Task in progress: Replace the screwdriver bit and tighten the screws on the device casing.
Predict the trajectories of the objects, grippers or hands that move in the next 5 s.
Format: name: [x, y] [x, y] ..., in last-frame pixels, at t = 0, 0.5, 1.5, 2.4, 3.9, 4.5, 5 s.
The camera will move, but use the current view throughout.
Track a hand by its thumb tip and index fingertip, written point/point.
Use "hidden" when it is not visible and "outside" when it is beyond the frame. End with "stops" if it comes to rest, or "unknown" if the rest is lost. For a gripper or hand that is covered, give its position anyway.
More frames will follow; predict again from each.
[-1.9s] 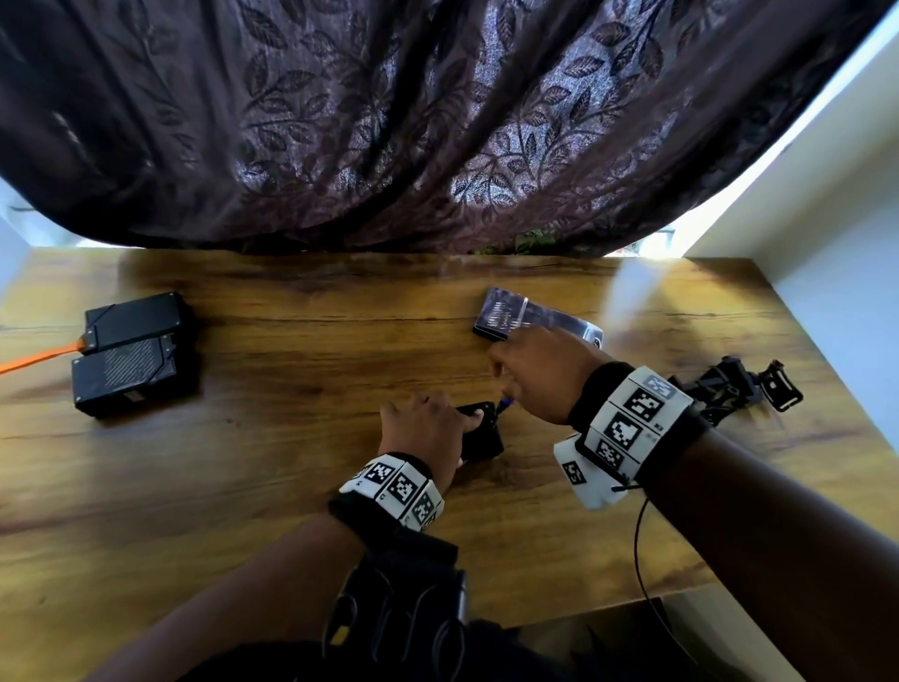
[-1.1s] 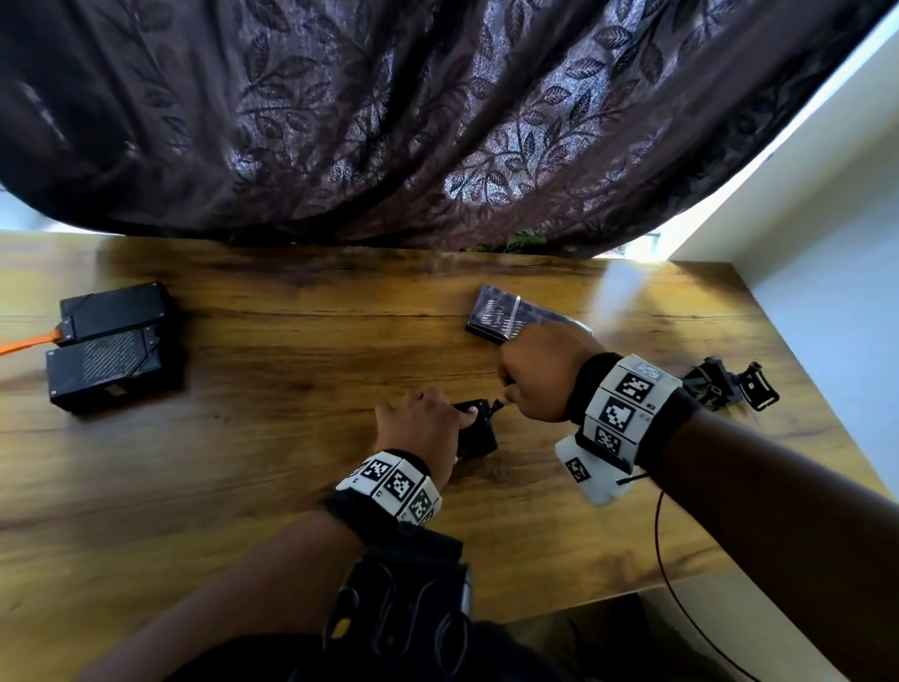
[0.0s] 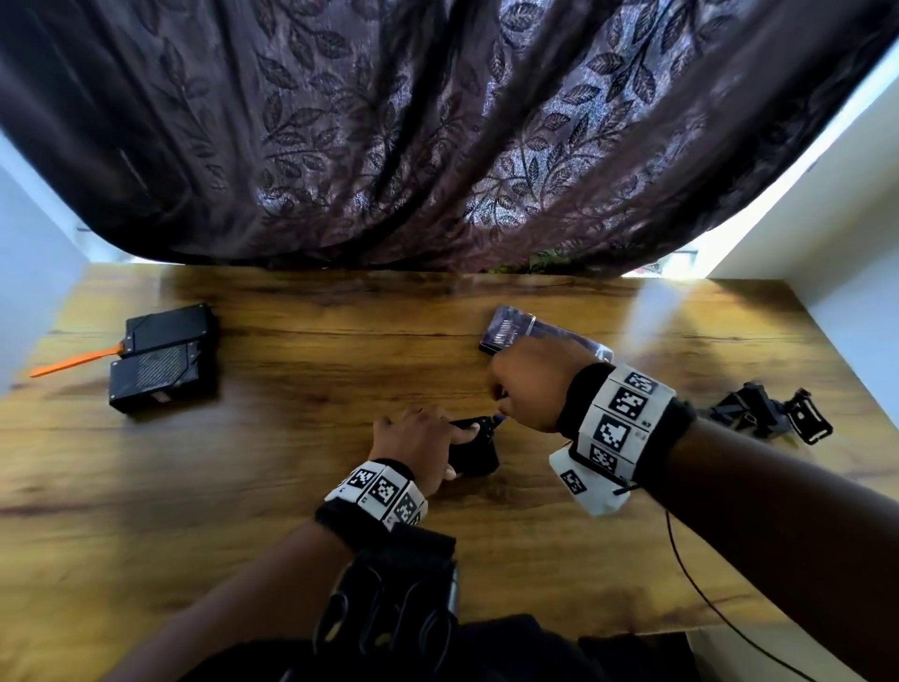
blue and black precision screwdriver: [503, 409] [542, 379] [585, 407] [476, 394] [420, 401] stops
small black device casing: [471, 446] [465, 447] [456, 445] stops
left hand: [448, 464]/[482, 421] [447, 464]/[477, 417] [446, 470]/[435, 389] [412, 432]/[417, 429] [424, 442]/[420, 428] stops
right hand: [496, 400]/[503, 398] [528, 375]/[531, 375] [583, 400]/[581, 395] [477, 390]/[485, 380] [422, 408]/[413, 401] [426, 407]/[393, 388] [424, 409]/[385, 379]

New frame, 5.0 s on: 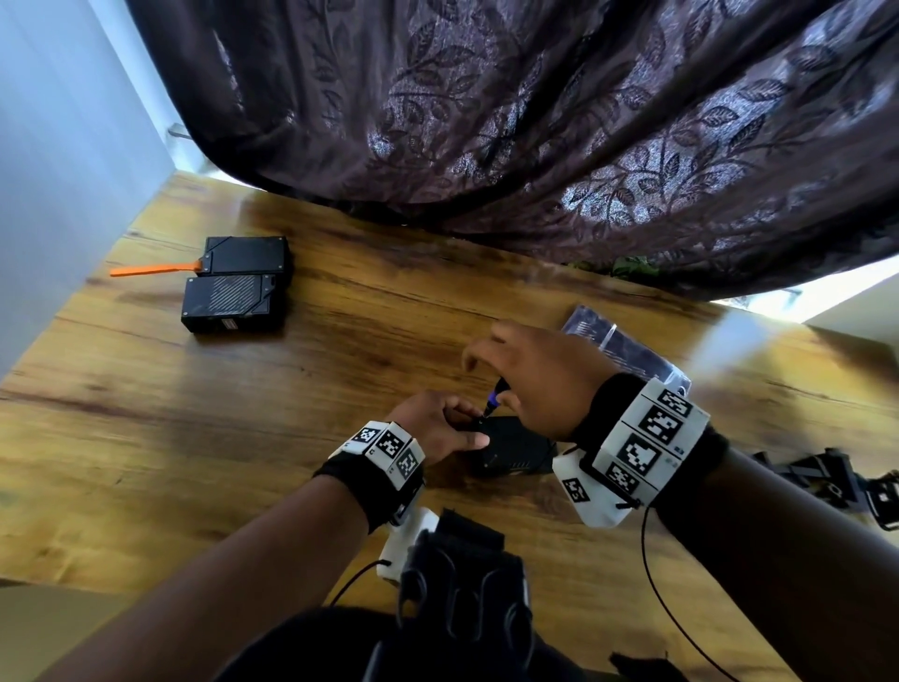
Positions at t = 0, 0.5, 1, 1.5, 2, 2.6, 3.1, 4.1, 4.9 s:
blue and black precision screwdriver: [497, 394] [504, 393] [502, 403] [502, 397] [506, 393] [512, 393] hidden hidden [599, 448]
right hand: [502, 403]/[468, 362] [497, 394]/[483, 354] [492, 386]/[500, 380] [493, 392]/[478, 369] [515, 405]/[479, 370] [504, 395]/[508, 375] [492, 405]/[495, 392] [492, 398]/[513, 393] [606, 443]/[605, 452]

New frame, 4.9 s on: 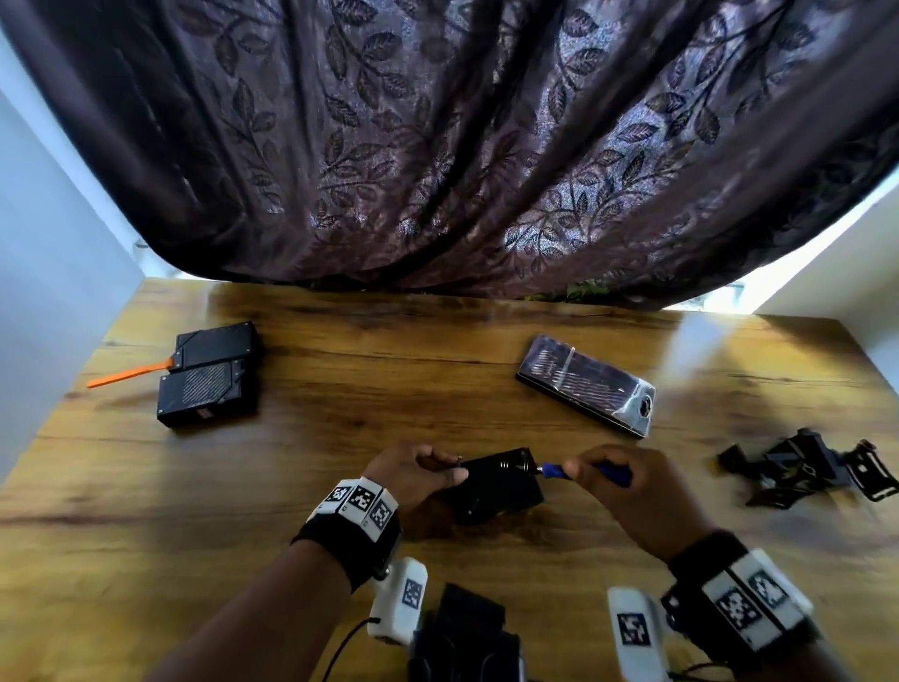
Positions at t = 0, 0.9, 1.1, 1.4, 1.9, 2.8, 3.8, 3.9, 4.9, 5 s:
blue and black precision screwdriver: [562, 471] [467, 401] [500, 402] [538, 401] [487, 386] [458, 438] [473, 450] [483, 451] [531, 459] [529, 464]
small black device casing: [494, 485] [477, 494] [485, 492] stops
left hand: [464, 470]/[455, 464] [454, 475]/[455, 468] [455, 468]/[459, 464] [456, 435]/[456, 444] [462, 425]/[465, 440] [384, 414]/[386, 404] [424, 448]/[425, 439] [434, 449]/[435, 440] [483, 455]/[488, 441] [474, 453]/[479, 438]
right hand: [567, 464]/[568, 474] [455, 452]/[462, 440] [484, 453]/[498, 441] [507, 457]/[547, 451] [466, 439]/[483, 437] [468, 463]/[483, 475] [475, 452]/[505, 473] [483, 444]/[516, 477] [527, 462]/[539, 466] [534, 481]/[540, 463]

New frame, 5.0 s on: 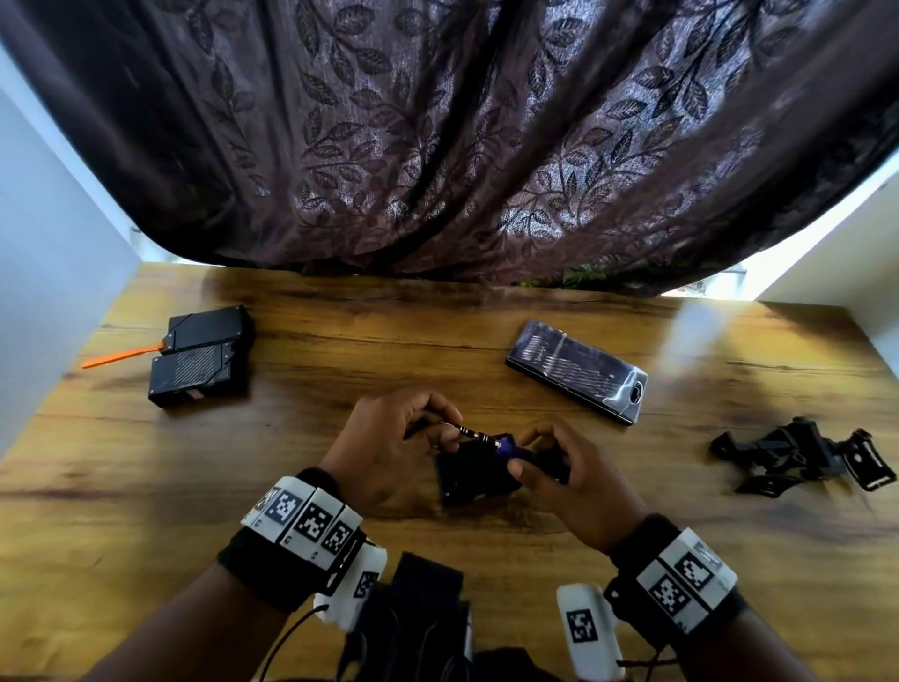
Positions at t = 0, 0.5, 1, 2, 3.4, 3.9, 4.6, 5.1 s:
blue and black precision screwdriver: [507, 447] [527, 486] [511, 495] [506, 494] [448, 466] [448, 471] [455, 465] [454, 466]
left hand: [451, 435]/[456, 420] [447, 504]/[451, 442] [447, 494]/[454, 447] [448, 495]/[452, 448] [451, 492]/[449, 446] [452, 491]/[450, 451] [452, 491]/[453, 448] [454, 484]/[454, 448]
right hand: [512, 464]/[518, 447] [542, 487]/[546, 482] [523, 490]/[527, 488] [520, 490]/[526, 491] [448, 474]/[423, 433] [451, 479]/[420, 439] [449, 466]/[453, 453] [485, 481]/[458, 465]

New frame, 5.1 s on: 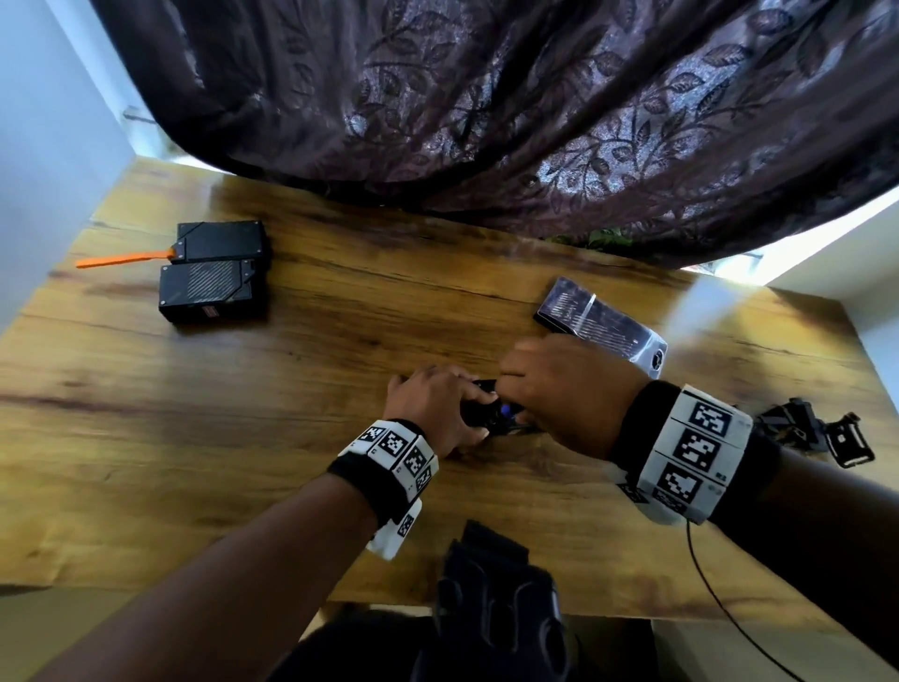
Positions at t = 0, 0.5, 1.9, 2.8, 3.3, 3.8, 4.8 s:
blue and black precision screwdriver: [507, 409] [504, 407] [546, 385] [500, 433] [498, 456] [543, 386] [559, 413]
small black device casing: [493, 408] [492, 407] [508, 405] [519, 401] [510, 400] [510, 393] [508, 384]
left hand: [490, 428]/[489, 394] [489, 429]/[490, 392] [489, 430]/[495, 385] [446, 374]/[446, 375] [433, 390]/[429, 393] [456, 392]/[455, 388] [499, 406]/[508, 398]
right hand: [536, 427]/[515, 409] [502, 416]/[497, 394] [519, 385]/[546, 382] [511, 444]/[495, 427] [513, 455]/[488, 419] [553, 396]/[546, 372] [578, 417]/[556, 406]

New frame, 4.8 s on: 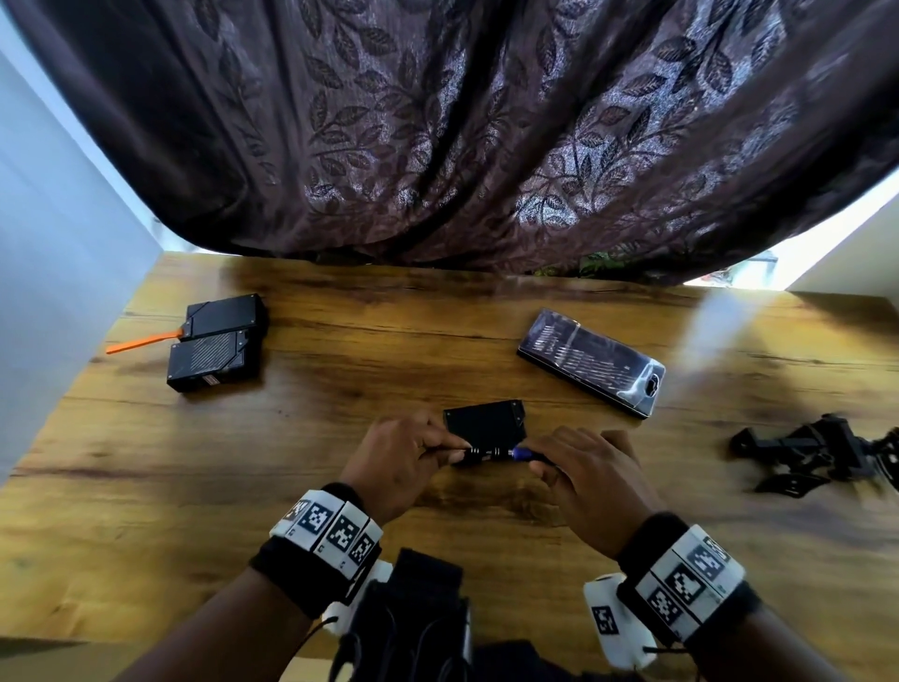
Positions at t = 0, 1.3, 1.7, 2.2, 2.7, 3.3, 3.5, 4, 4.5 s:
blue and black precision screwdriver: [520, 454] [638, 492] [602, 473] [564, 401] [535, 374] [482, 386] [494, 398] [558, 416] [537, 427]
small black device casing: [485, 429] [485, 429] [485, 429] [482, 431] [481, 433] [461, 432] [468, 433] [487, 446] [482, 461]
left hand: [460, 451]/[470, 441] [608, 492]/[608, 481] [568, 475]/[571, 441] [477, 471]/[466, 398] [472, 465]/[467, 404] [470, 467]/[443, 394] [468, 465]/[451, 399] [465, 427]/[457, 411] [451, 413]/[442, 469]
right hand: [536, 457]/[520, 447] [637, 491]/[638, 512] [600, 476]/[603, 491] [523, 433]/[547, 422] [503, 391]/[530, 399] [444, 431]/[490, 394] [461, 468]/[499, 406] [513, 453]/[542, 443] [515, 443]/[527, 456]

